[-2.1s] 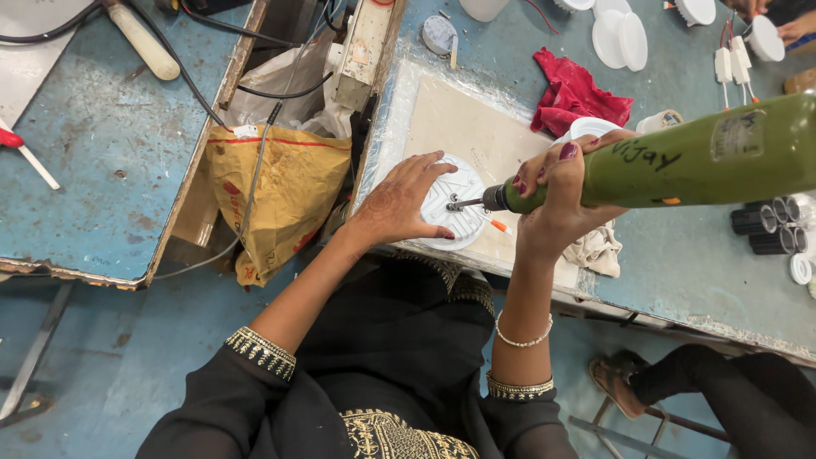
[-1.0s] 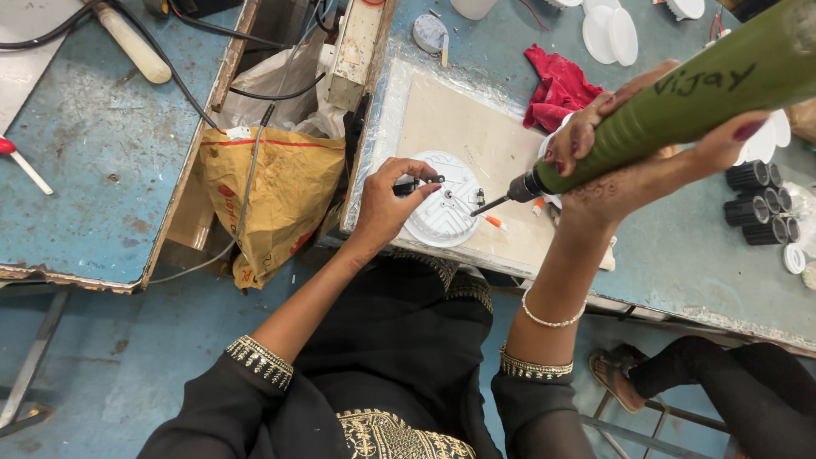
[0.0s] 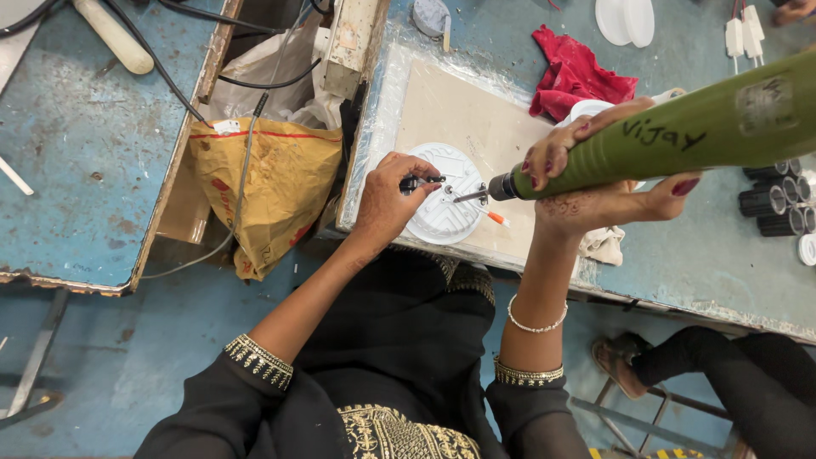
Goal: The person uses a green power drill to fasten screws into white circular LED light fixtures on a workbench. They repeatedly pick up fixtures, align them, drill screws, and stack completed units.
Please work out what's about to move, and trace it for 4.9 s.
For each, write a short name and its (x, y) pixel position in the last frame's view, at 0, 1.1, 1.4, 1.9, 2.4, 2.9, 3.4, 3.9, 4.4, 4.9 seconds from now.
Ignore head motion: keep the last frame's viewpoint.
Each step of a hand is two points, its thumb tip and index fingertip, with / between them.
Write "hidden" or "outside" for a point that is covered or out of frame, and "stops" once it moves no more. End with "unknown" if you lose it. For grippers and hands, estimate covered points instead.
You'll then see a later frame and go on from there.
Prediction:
green power drill: (663, 138) (660, 126) (655, 134) (677, 100) (606, 46) (602, 44) (598, 42) stops
small black cable clamp: (435, 180) (435, 182) (435, 181) (428, 186) (432, 195) (451, 236) (458, 236) (453, 232) (499, 187) (477, 181)
left hand: (437, 189)/(434, 174) (436, 190)/(433, 175) (436, 190)/(432, 175) (428, 192)/(425, 180) (420, 201)/(423, 192) (441, 240)/(447, 228) (446, 234)/(449, 227) (442, 230)/(442, 224) (462, 244)/(463, 185) (444, 209)/(452, 202)
right hand: (707, 188)/(601, 134) (709, 181)/(592, 130) (695, 186)/(585, 133) (740, 137)/(619, 103) (674, 74)/(669, 39) (462, 247)/(460, 233) (467, 245)/(468, 241) (462, 240)/(465, 233) (501, 192)/(502, 183) (485, 188)/(482, 180)

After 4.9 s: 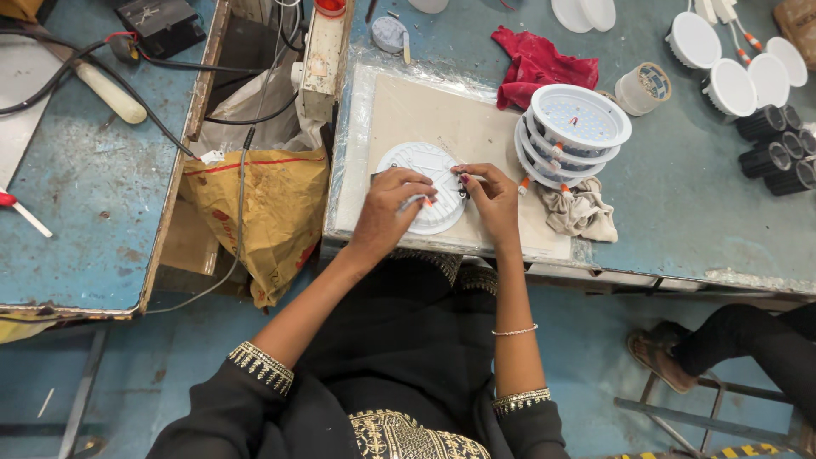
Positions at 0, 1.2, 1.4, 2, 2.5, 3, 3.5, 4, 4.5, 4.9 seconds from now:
small black cable clamp: (456, 172) (458, 171) (477, 169) (492, 174) stops
left hand: (426, 202)/(432, 194) (428, 181)/(431, 178) (427, 188)/(430, 177) (396, 178)/(415, 150) (395, 179)/(415, 142) (395, 176)/(413, 136) (399, 176)/(414, 139) (398, 174)/(412, 138) (399, 174)/(413, 137) (399, 174)/(415, 147)
right hand: (465, 177)/(461, 170) (465, 177)/(462, 169) (480, 172)/(480, 169) (430, 190)/(431, 181) (430, 186)/(431, 180) (427, 187)/(427, 180) (439, 177)/(440, 174) (429, 184)/(430, 178) (426, 183)/(428, 177) (420, 209)/(424, 199)

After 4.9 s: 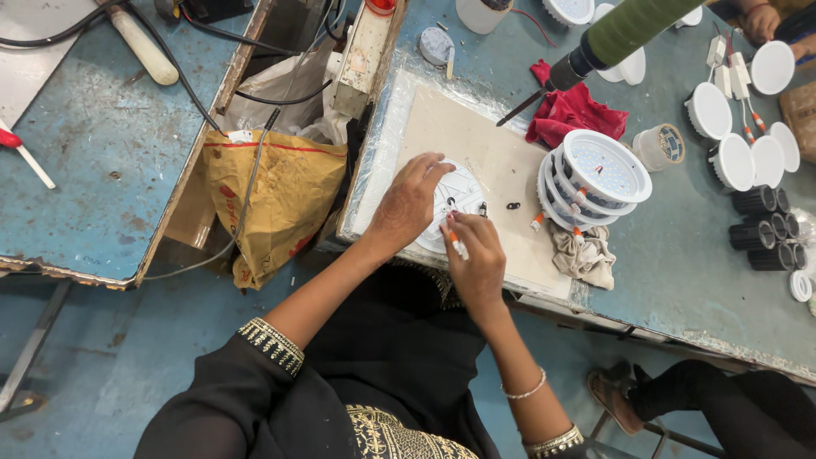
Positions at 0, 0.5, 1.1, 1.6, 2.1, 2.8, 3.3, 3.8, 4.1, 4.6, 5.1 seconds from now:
green power drill: (631, 26) (631, 26) (631, 26) (631, 26) (631, 26) (631, 26) (631, 26) (631, 26) outside (665, 80) (664, 136)
small black cable clamp: (513, 205) (513, 205) (512, 196) (507, 189) (449, 202) (449, 201) (446, 206) stops
left hand: (427, 188)/(450, 164) (428, 228)/(451, 213) (424, 234)/(450, 221) (427, 233)/(447, 221) (427, 234)/(445, 220) (440, 211)/(444, 199) (439, 212)/(437, 205) (442, 214)/(439, 206) stops
right hand: (443, 229)/(450, 219) (458, 247)/(463, 228) (509, 202)/(514, 190) (508, 197)/(508, 187) (456, 209)/(456, 200) (458, 211)/(453, 202) (460, 216)/(452, 210) (478, 192)/(475, 184) outside (670, 95)/(635, 71) (688, 167)/(612, 132)

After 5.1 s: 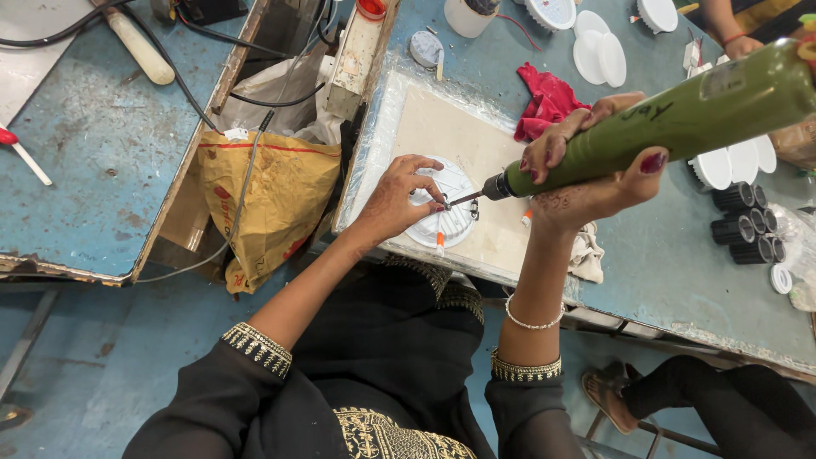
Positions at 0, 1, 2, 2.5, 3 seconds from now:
green power drill: (644, 131) (637, 137) (635, 134) (625, 135) (633, 138)

